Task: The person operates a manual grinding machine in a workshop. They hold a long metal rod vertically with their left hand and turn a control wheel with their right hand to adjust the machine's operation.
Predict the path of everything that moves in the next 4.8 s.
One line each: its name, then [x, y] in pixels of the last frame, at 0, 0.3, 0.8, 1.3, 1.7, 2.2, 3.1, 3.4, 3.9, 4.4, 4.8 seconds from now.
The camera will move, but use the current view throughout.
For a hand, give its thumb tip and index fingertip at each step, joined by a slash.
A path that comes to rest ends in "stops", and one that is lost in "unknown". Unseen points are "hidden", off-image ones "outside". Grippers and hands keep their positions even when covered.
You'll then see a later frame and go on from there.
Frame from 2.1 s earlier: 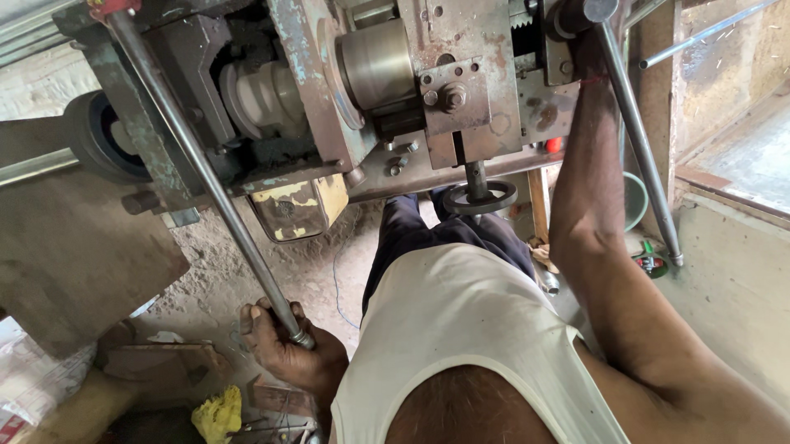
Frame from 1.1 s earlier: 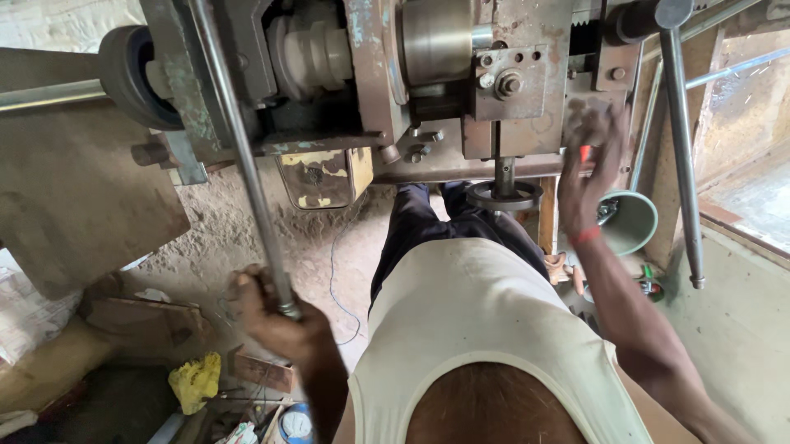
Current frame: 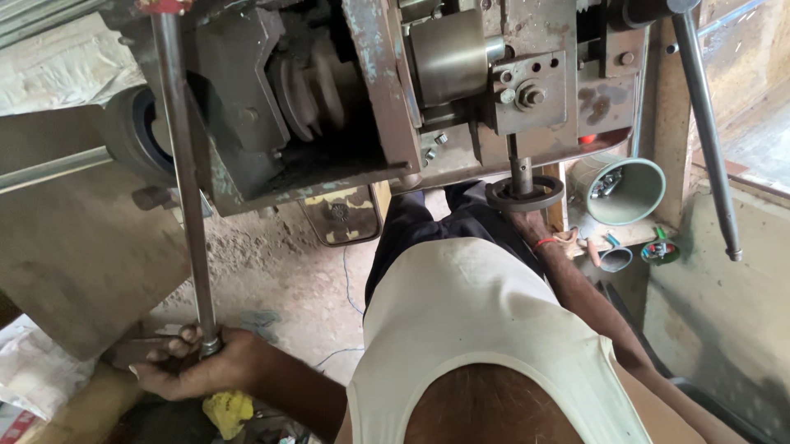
long metal lever rod: [186, 179] [178, 188] [177, 179] [172, 176] [173, 173] [174, 175] [170, 171] [178, 174] [176, 173] stops
left hand: [134, 372]/[158, 357] [168, 341]/[132, 358] [116, 357]/[137, 349] [109, 353]/[134, 347] [111, 349]/[138, 342] [114, 350]/[140, 344] [111, 350]/[139, 346] [129, 353]/[151, 345] [108, 352]/[134, 344] [108, 350]/[131, 340] [108, 348]/[129, 339]
right hand: [495, 193]/[498, 195] [486, 192]/[496, 199] [515, 218]/[511, 218] [507, 208]/[502, 216] [585, 178]/[548, 200] [593, 172]/[557, 192] [541, 200]/[533, 200] [506, 210]/[503, 197] [524, 216]/[518, 210] [557, 182]/[535, 199] [591, 170]/[558, 203]

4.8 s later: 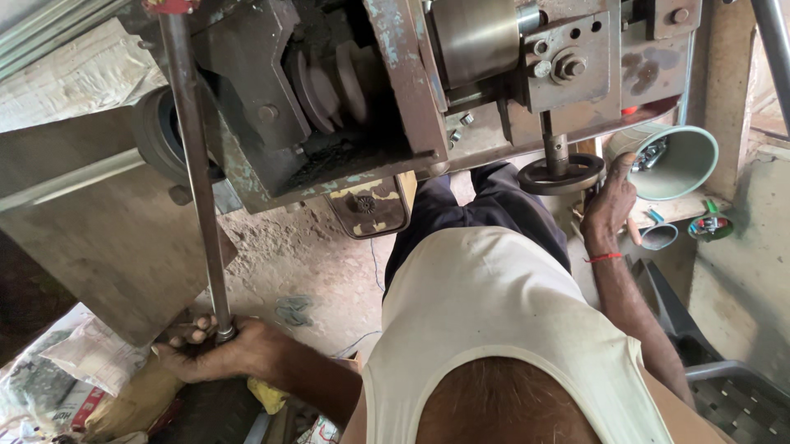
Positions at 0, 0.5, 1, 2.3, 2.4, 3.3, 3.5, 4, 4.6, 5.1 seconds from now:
left hand: [155, 353]/[174, 343] [159, 351]/[176, 342] [165, 352]/[180, 342] [160, 353]/[180, 344] [160, 353]/[181, 344] [171, 348]/[176, 340] [159, 351]/[180, 345] stops
right hand: [635, 155]/[596, 190] [582, 176]/[569, 207] [554, 209]/[544, 203] [633, 158]/[596, 178] [636, 155]/[599, 185] [554, 177]/[548, 180] [564, 206]/[550, 208] [530, 201]/[528, 196] [609, 165]/[578, 178] [632, 155]/[598, 191]

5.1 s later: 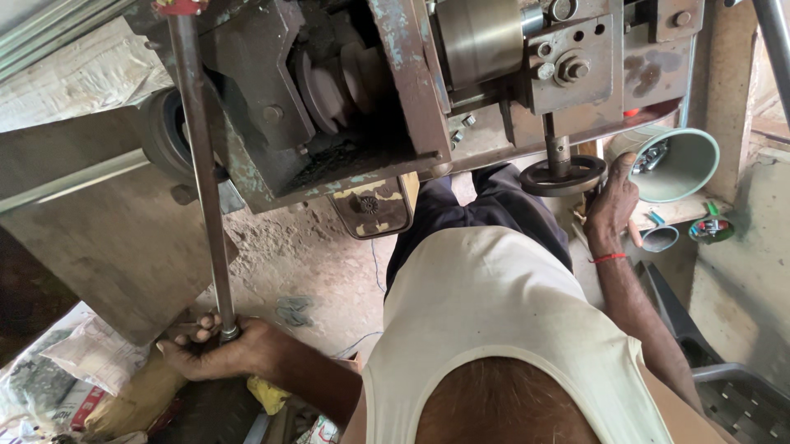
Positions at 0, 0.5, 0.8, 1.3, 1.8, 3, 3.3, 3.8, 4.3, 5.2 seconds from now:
right hand: [634, 156]/[599, 192] [531, 191]/[535, 205] [576, 198]/[566, 199] [535, 191]/[528, 182] [546, 195]/[542, 208] [557, 183]/[553, 182] [537, 205]/[533, 201] [558, 207]/[548, 204] [608, 167]/[578, 176] [540, 190]/[540, 198]

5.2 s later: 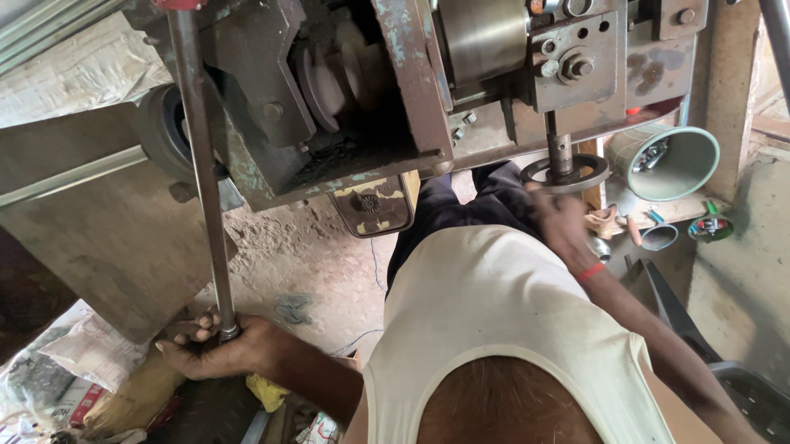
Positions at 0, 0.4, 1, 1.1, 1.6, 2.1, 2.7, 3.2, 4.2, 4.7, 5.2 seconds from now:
left hand: [160, 350]/[181, 340] [192, 328]/[177, 339] [163, 358]/[175, 339] [173, 346]/[176, 338] [163, 352]/[181, 336] [160, 351]/[181, 340] [182, 332]/[172, 332] [184, 326]/[164, 335] [158, 349]/[180, 343] stops
right hand: [541, 187]/[540, 195] [564, 204]/[552, 203] [559, 212]/[550, 208] [583, 191]/[576, 188] [630, 160]/[589, 170] [639, 152]/[597, 177] [591, 193]/[578, 197] [539, 189]/[536, 175] [635, 156]/[594, 184] [605, 169]/[580, 189] [567, 202]/[559, 206]

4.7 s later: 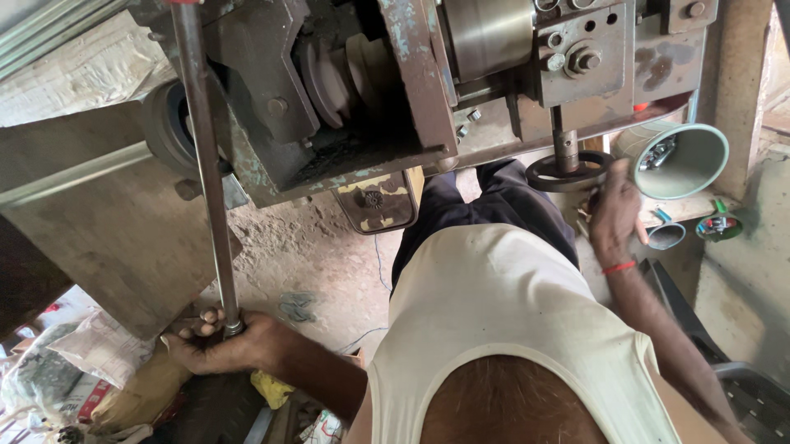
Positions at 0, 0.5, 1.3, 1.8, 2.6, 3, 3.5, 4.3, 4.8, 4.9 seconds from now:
right hand: [612, 167]/[587, 187] [573, 200]/[565, 204] [558, 186]/[556, 174] [638, 161]/[598, 172] [533, 192]/[543, 205] [547, 205]/[545, 205] [562, 200]/[557, 185] [642, 155]/[599, 185] [606, 168]/[583, 195] [556, 184]/[553, 204]

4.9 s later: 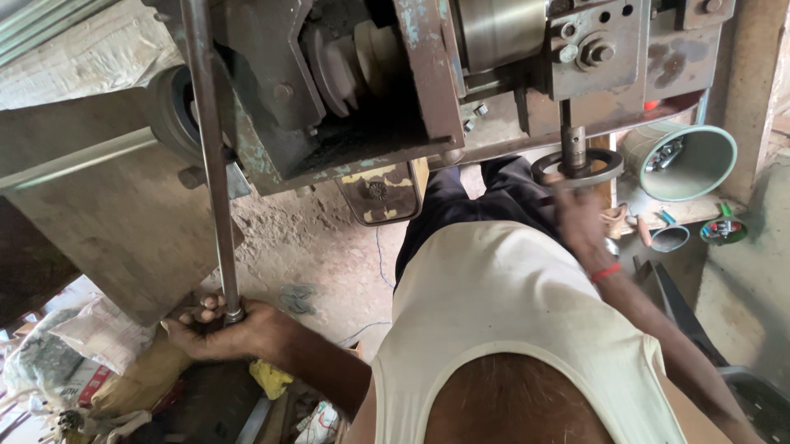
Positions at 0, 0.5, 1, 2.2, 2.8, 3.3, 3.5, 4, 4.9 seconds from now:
right hand: [560, 180]/[556, 201] [559, 200]/[551, 207] [562, 201]/[560, 203] [649, 144]/[614, 178] [595, 189]/[580, 191] [554, 188]/[546, 186] [580, 197]/[569, 191] [630, 164]/[597, 174] [578, 179]/[567, 199]

